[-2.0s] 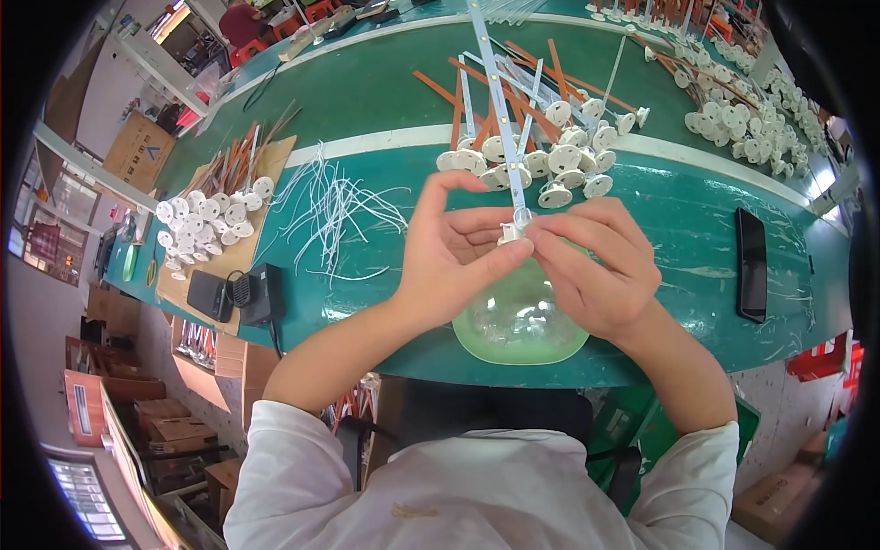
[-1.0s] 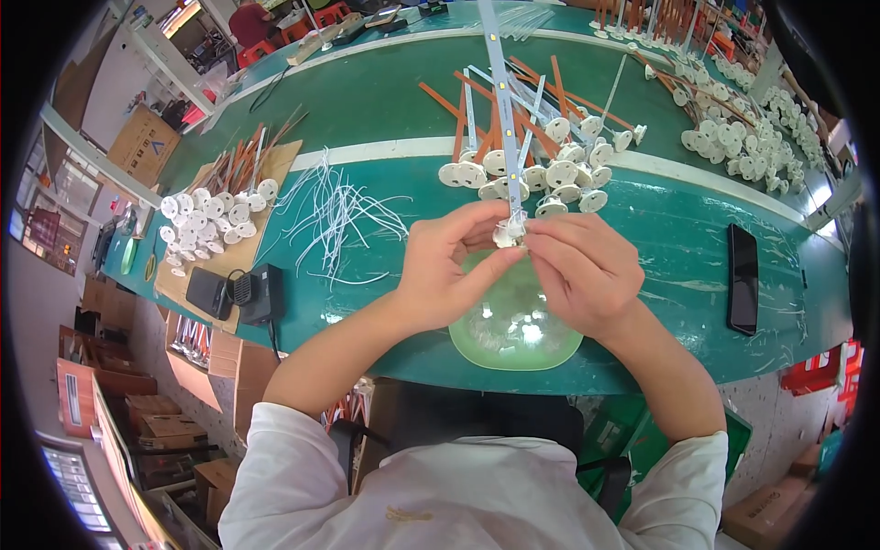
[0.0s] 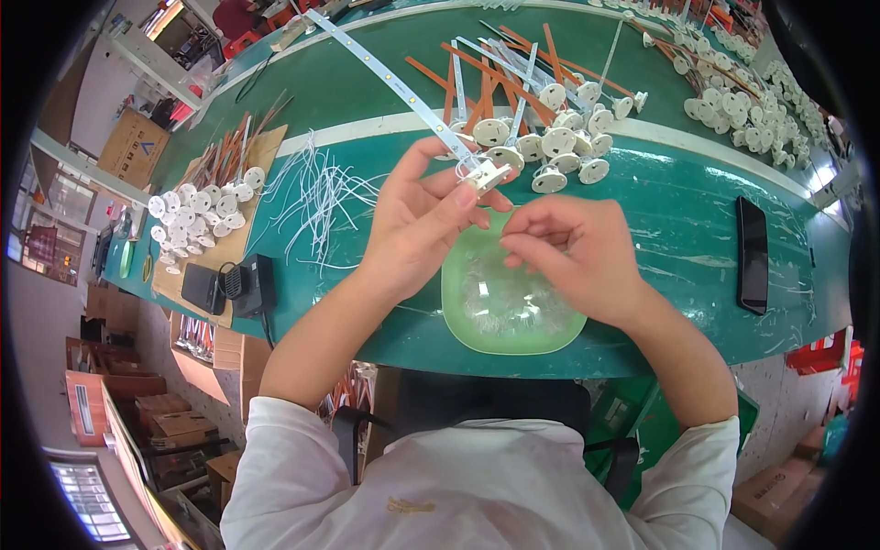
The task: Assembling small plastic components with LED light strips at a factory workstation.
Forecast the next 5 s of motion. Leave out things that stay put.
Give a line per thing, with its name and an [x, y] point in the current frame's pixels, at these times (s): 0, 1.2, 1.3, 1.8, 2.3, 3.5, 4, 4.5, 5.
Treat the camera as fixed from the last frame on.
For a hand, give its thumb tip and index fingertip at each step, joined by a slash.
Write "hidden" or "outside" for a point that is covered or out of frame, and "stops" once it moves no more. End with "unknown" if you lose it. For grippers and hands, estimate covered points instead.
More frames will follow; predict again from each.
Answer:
LED strip with round white base: [418, 107] [409, 191] [411, 191] [419, 177] [410, 198] [420, 192] [337, 140] [152, 211] hidden
left hand: [472, 186]/[474, 139] [489, 223]/[485, 160] [494, 227]/[492, 156] [483, 226]/[494, 164] [493, 249]/[494, 179] [488, 203]/[487, 182] [476, 169]/[465, 145] [145, 197]/[147, 212] [168, 105]/[164, 105]
right hand: [514, 251]/[511, 241] [531, 229]/[527, 214] [535, 227]/[531, 215] [531, 234]/[527, 219] [544, 239]/[539, 222] [529, 218]/[524, 206] [535, 212]/[531, 196] [515, 252]/[512, 243] [520, 242]/[510, 237]

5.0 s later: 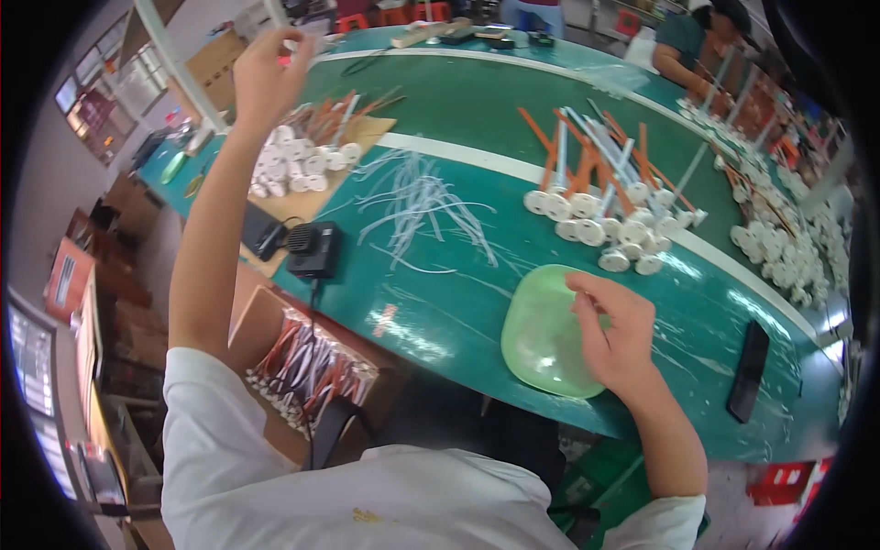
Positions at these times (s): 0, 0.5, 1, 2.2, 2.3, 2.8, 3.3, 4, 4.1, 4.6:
LED strip with round white base: hidden [558, 183] [430, 111] [602, 192] [601, 189] [599, 196] [600, 211] [600, 214] [598, 212] [593, 206]
left hand: [321, 43]/[313, 41] [555, 228]/[572, 196] [467, 119]/[457, 92] [586, 294]/[603, 243] [587, 290]/[604, 238] [592, 263]/[614, 241] [589, 273]/[614, 265] [587, 289]/[607, 255] [589, 287]/[605, 254] [590, 275]/[602, 241]
right hand: [587, 302]/[581, 295] [598, 309]/[590, 301] [605, 303]/[599, 293] [608, 292]/[620, 283] [609, 289]/[621, 281] [612, 282]/[618, 271] [596, 335]/[592, 321] [601, 297]/[606, 276] [602, 296]/[606, 275] [609, 287]/[609, 276]

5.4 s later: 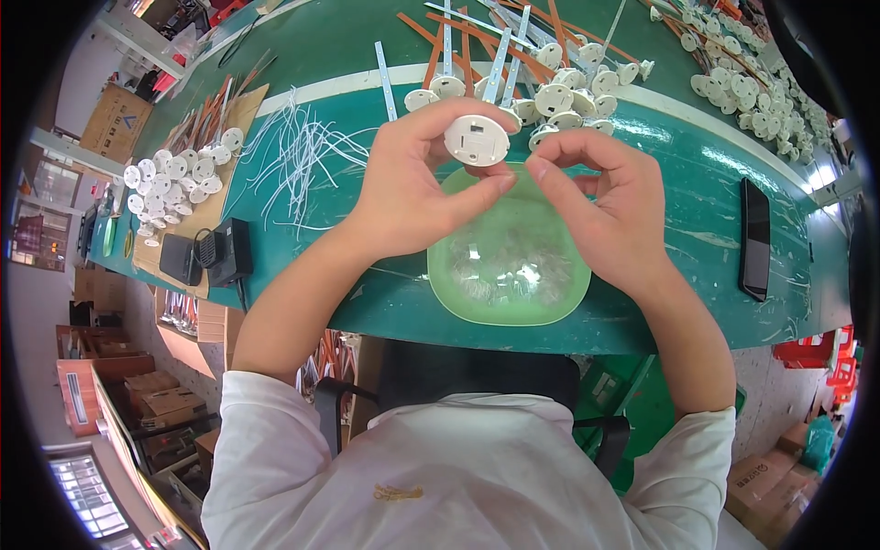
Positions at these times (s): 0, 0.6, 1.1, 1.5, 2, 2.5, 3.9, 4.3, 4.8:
LED strip with round white base: [491, 88] [488, 95] [469, 77] [385, 91] [382, 124] [390, 111] [198, 120] stops
LED strip with round white base: [386, 88] [386, 88] [386, 88] [386, 88] [386, 88] [386, 88] [386, 88] [386, 88] [377, 112]
left hand: [505, 185]/[510, 127] [497, 188]/[509, 137] [509, 168]/[535, 101] [507, 182]/[535, 117] [503, 200]/[512, 130] [494, 171]/[510, 121] [213, 144]/[218, 134] [219, 156]/[227, 140] [417, 196]/[421, 161]
right hand: [535, 172]/[534, 157] [543, 167]/[540, 152] [548, 165]/[549, 151] [545, 172]/[548, 162] [533, 180]/[535, 171] [530, 175]/[529, 161] [511, 214]/[510, 213] [507, 215]/[506, 215] [510, 212]/[507, 207]

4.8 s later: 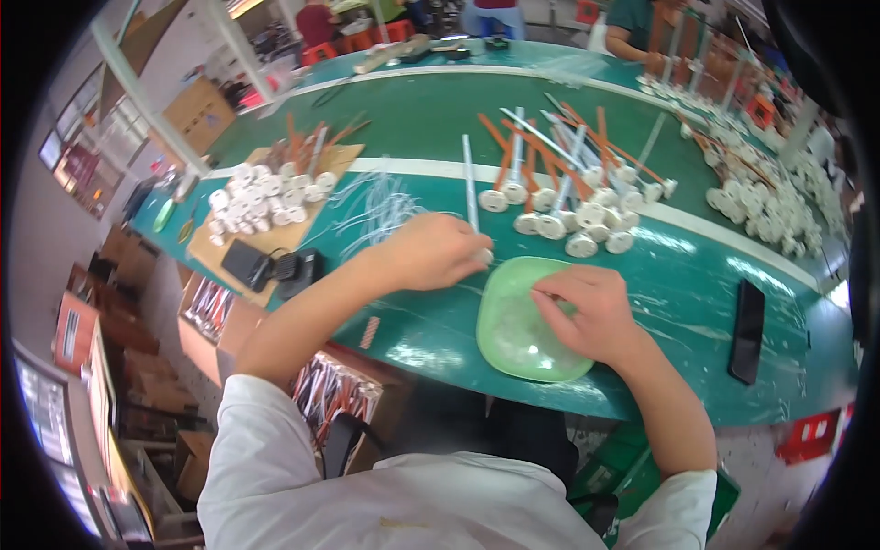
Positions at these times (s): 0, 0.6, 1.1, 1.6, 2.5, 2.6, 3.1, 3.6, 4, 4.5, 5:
LED strip with round white base: [472, 203] [522, 171] [588, 214] [555, 218] [520, 197] [499, 188] [498, 190] [505, 194] [511, 194] [509, 207] [520, 221]
left hand: [480, 273]/[488, 247] [529, 281]/[560, 241] [541, 280]/[555, 247] [542, 294]/[549, 251] [529, 229]/[548, 231] [515, 210]/[535, 220] [527, 221]/[536, 211] [523, 239]/[540, 212] [520, 257]/[543, 220] [517, 264]/[534, 222] [523, 293]/[542, 237]
right hand: [548, 295]/[547, 292] [557, 290]/[565, 278] [562, 288]/[568, 288] [562, 288]/[570, 286] [568, 275]/[567, 254] [563, 288]/[557, 261] [547, 348]/[545, 334] [548, 303]/[547, 299] [556, 280]/[554, 271] [568, 277]/[554, 250] [555, 296]/[558, 284]

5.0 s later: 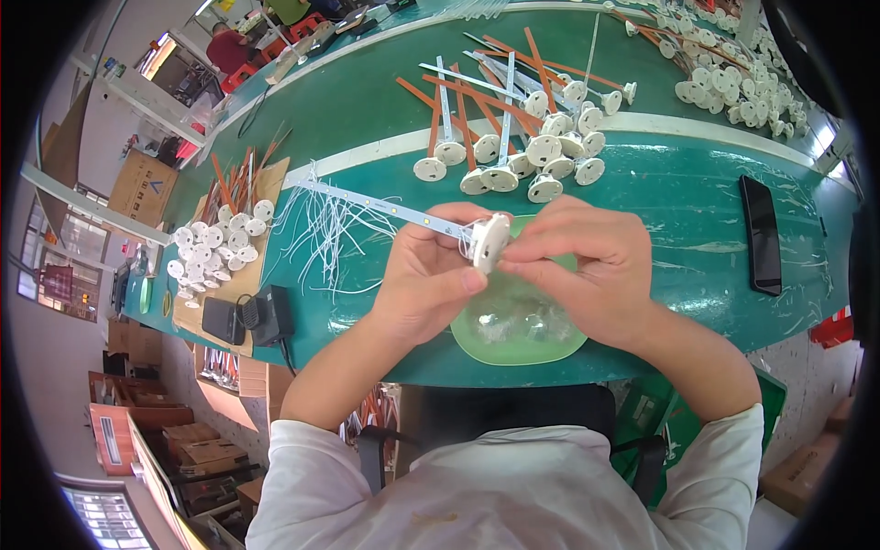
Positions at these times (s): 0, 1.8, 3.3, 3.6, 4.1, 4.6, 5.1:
LED strip with round white base: [410, 216] [247, 163] [226, 202] stops
LED strip with round white base: [433, 133] [433, 133] [421, 129] [373, 166] [551, 117] [484, 148] [479, 121]
left hand: [477, 280]/[483, 201] [267, 193]/[255, 188] [431, 172]/[430, 156] [378, 201]/[376, 186] [500, 212]/[495, 186] [512, 243]/[489, 253] [501, 236]/[488, 226]
right hand: [520, 267]/[517, 255] [518, 254]/[517, 249] [515, 271]/[511, 265] [517, 266]/[513, 259] [536, 224]/[542, 196] [531, 234]/[531, 212] [534, 236]/[526, 221]

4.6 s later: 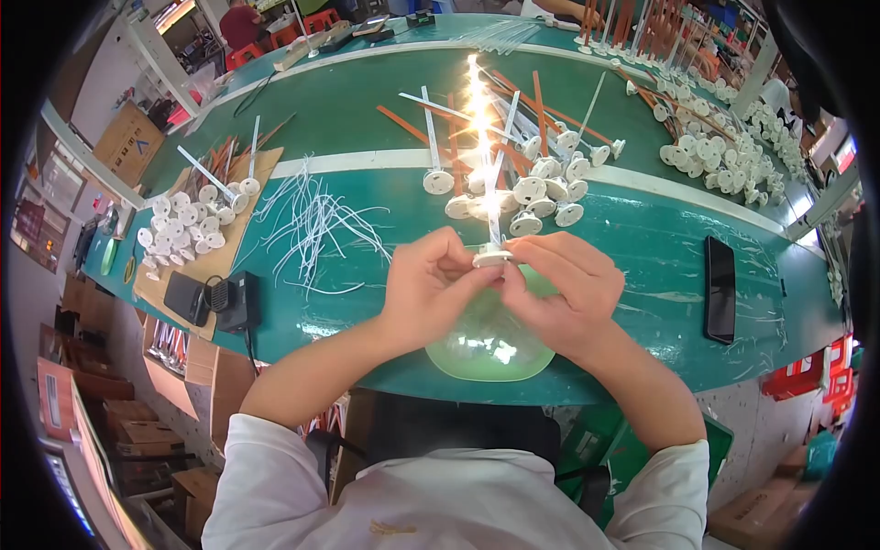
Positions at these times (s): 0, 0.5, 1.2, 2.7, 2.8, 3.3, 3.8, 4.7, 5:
LED strip with round white base: [487, 179] [489, 155] [601, 203] [448, 216] [450, 210] [436, 210] [435, 204] [428, 242] [434, 249]
left hand: [492, 269]/[470, 275] [484, 261]/[474, 250] [482, 325]/[517, 315] [493, 258]/[499, 242] [492, 260]/[501, 242] [493, 267]/[492, 238] [483, 249]/[473, 226] [484, 281]/[496, 216] [484, 284]/[488, 220]
right hand: [513, 263]/[518, 243] [515, 266]/[513, 251] [564, 215]/[569, 190] [560, 293]/[548, 278] [561, 289]/[549, 275] [517, 270]/[514, 256] [510, 261]/[513, 245] [516, 268]/[515, 261] [511, 272]/[510, 263]

